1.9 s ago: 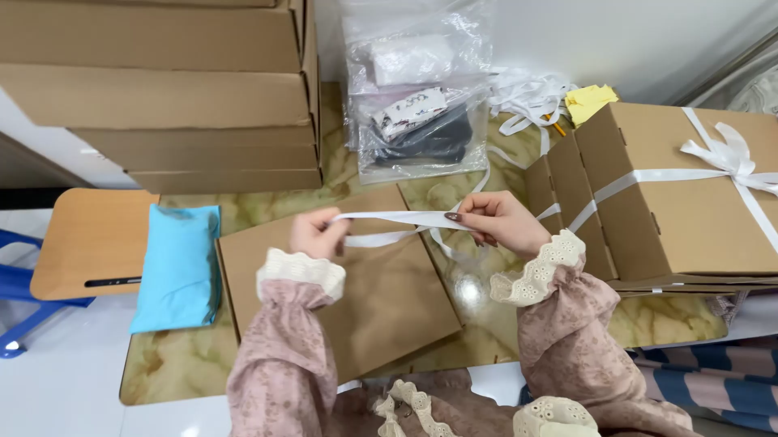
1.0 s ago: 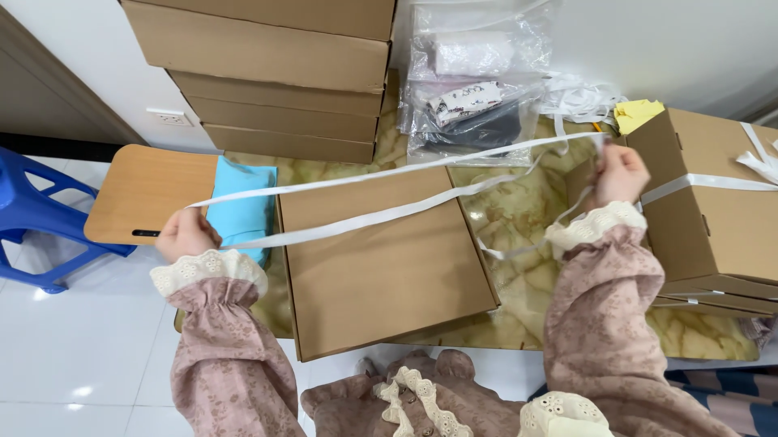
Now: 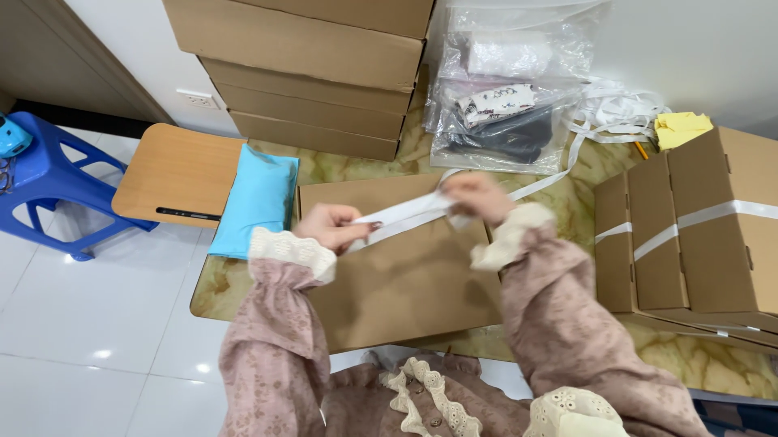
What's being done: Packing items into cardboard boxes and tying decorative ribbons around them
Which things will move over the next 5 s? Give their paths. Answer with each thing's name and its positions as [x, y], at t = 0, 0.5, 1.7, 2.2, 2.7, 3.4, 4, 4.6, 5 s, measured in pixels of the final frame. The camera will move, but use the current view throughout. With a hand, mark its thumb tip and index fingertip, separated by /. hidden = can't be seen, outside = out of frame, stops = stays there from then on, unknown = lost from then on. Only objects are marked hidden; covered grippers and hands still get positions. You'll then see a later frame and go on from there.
long white ribbon: [407, 211] [433, 192] [390, 180] [394, 209] [432, 199] [396, 167] [389, 172] [404, 177] [404, 177]
left hand: [372, 230]/[365, 238] [262, 206]/[255, 232] [262, 219]/[262, 235] [283, 224]/[263, 213] [421, 202]/[418, 215] [274, 183]/[270, 193] [266, 180]/[255, 177] [303, 267]/[291, 280] [315, 268]/[316, 279]
right hand: [449, 193]/[443, 190] [650, 145]/[642, 163] [511, 138]/[515, 141] [476, 174]/[477, 182] [447, 191]/[451, 199] [519, 150]/[521, 157] [479, 158]/[490, 147] [461, 229]/[475, 227] [486, 253]/[504, 249]

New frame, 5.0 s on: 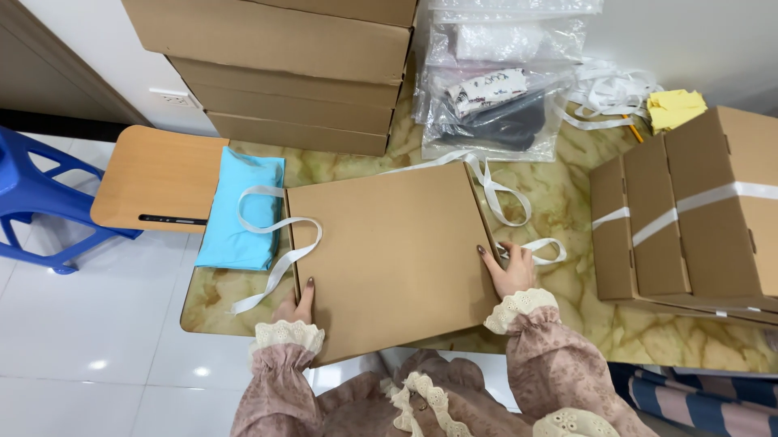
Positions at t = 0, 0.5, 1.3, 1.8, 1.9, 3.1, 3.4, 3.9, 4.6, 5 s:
flat brown cardboard box: [391, 259] [409, 268] [486, 294] [499, 223] [501, 214] [474, 237] [430, 243] [407, 239] [402, 252] [402, 252]
long white ribbon: [407, 168] [407, 168] [407, 168] [407, 168] [407, 168] [304, 253] [291, 249] [289, 253] [510, 210] [526, 207]
left hand: [307, 280]/[309, 289] [338, 290]/[317, 289] [425, 330]/[388, 315] [355, 246]/[366, 240] [356, 238]/[362, 236] [339, 281]/[329, 256] [311, 258]/[302, 260] [308, 269]/[300, 266] [309, 266]/[300, 261] [307, 274]/[298, 269]
right hand: [483, 252]/[501, 245] [482, 269]/[494, 258] [592, 290]/[578, 288] [620, 257]/[598, 254] [625, 254]/[602, 253] [588, 252]/[571, 247] [541, 236]/[532, 226] [510, 226]/[504, 210] [514, 233]/[525, 224] [544, 215]/[538, 216]

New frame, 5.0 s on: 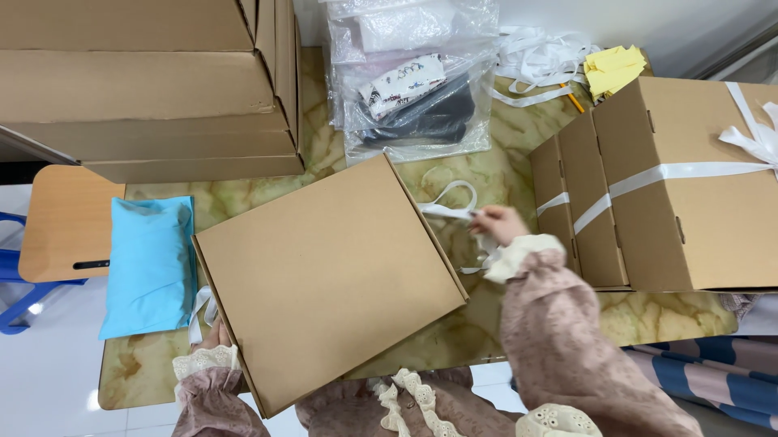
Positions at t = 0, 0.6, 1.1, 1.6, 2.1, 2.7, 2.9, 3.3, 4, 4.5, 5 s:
long white ribbon: [452, 214] [538, 180] [490, 198] [477, 221] [483, 218] [469, 199] [452, 189] [332, 255] [302, 254] [262, 246] [273, 248]
left hand: [241, 316]/[235, 309] [242, 314]/[236, 306] [241, 317]/[236, 307] [244, 313]/[239, 303] [243, 309]/[237, 299] [241, 317]/[237, 305] [231, 321]/[227, 308] [270, 289]/[248, 253] [376, 300]/[375, 288] [127, 329]/[138, 327] [62, 378]/[86, 371]
right hand: [475, 217]/[471, 218] [641, 109]/[636, 115] [444, 226]/[444, 207] [461, 227]/[464, 231] [441, 248]/[444, 244] [483, 202]/[483, 211] [459, 201]/[454, 209] [338, 253]/[318, 255] [280, 245]/[250, 181] [379, 155]/[354, 144] [368, 195]/[347, 186]

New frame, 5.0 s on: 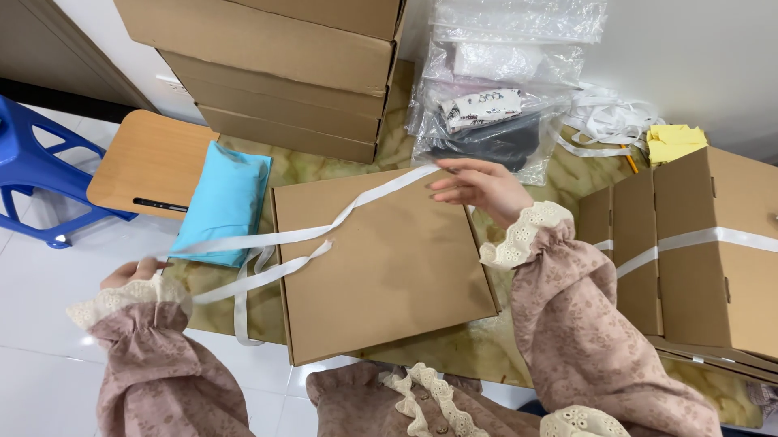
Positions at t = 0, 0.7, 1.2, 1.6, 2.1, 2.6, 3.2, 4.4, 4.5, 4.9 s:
long white ribbon: [359, 202] [380, 190] [386, 194] [371, 217] [351, 226] [324, 242] [266, 258] [307, 265] [307, 249] [371, 214]
left hand: [152, 264]/[168, 266] [326, 233]/[300, 220] [330, 228]/[323, 221] [287, 236]/[284, 238] [244, 234]/[242, 239] [257, 249]/[254, 253] [193, 285]/[191, 305] [294, 265]/[301, 270] [270, 267]/[281, 272] [244, 302]/[215, 312]
right hand: [458, 174]/[439, 164] [456, 183]/[465, 166] [463, 189]/[467, 180] [459, 219]/[457, 208] [452, 226]/[446, 212] [380, 231]/[373, 198] [332, 224]/[332, 230] [317, 253]/[296, 253] [338, 227]/[323, 234] [355, 192]/[348, 223]

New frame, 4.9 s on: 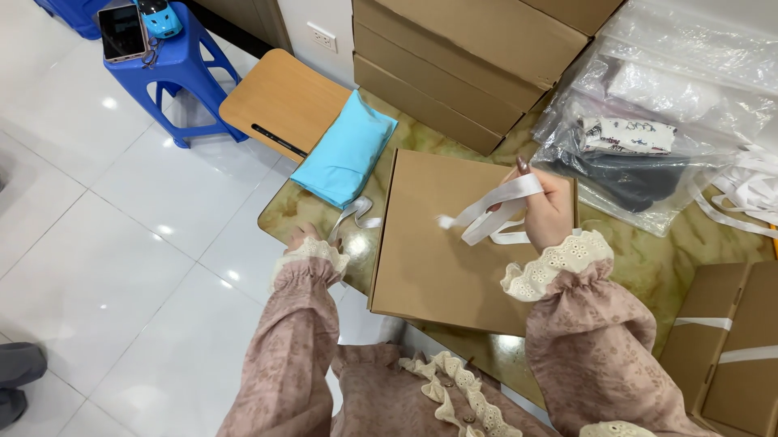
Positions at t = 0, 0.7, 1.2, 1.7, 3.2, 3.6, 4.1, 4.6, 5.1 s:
long white ribbon: [498, 200] [501, 198] [490, 195] [415, 210] [538, 166] [554, 169] [541, 160] [681, 117] [689, 36]
left hand: [338, 241]/[314, 240] [287, 208]/[278, 211] [311, 162]/[314, 168] [389, 159]/[390, 180] [442, 185]/[445, 189] [447, 195]/[436, 211] [410, 140]/[403, 165] [388, 48]/[383, 93] outside
right hand: [515, 170]/[494, 197] [517, 163]/[501, 204] [494, 175]/[490, 204] [409, 195]/[400, 168] [584, 125]/[570, 166] [595, 122]/[588, 161] [602, 126]/[608, 94] [688, 72]/[656, 81] outside/[619, 52]

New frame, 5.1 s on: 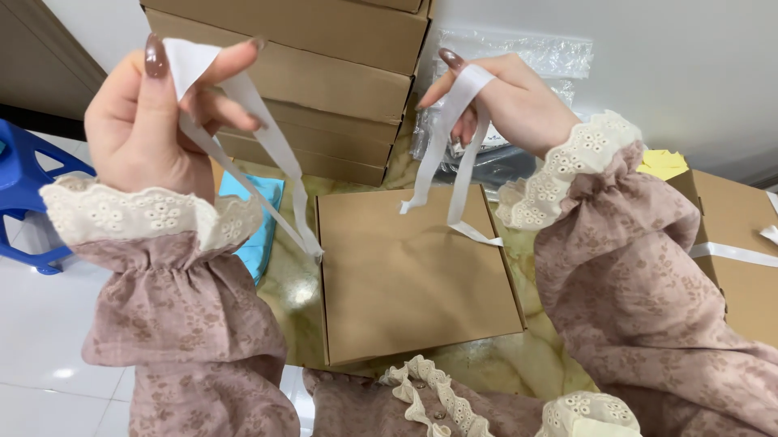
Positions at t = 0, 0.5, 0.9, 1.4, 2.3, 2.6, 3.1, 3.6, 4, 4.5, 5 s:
long white ribbon: [456, 103] [430, 87] [404, 68] [333, 85] [403, 174] [462, 149] [442, 222] [427, 226] [421, 226] [407, 227] [392, 222]
left hand: [155, 50]/[205, 80] outside/[148, 35] outside outside/[218, 40] [460, 41]/[429, 70] [527, 70]/[497, 89] [405, 202]/[396, 196] [353, 239]/[347, 219] [352, 235]/[342, 220] [358, 238]/[350, 234] [349, 236]/[344, 229]
right hand: [445, 63]/[424, 111] [420, 53]/[400, 102] [416, 55]/[383, 95] [348, 74]/[366, 110] [413, 215]/[373, 188] [414, 205]/[391, 198] [491, 176]/[475, 199] [501, 173]/[486, 193] [495, 167]/[480, 186] [483, 152]/[470, 170] [460, 127]/[453, 145]

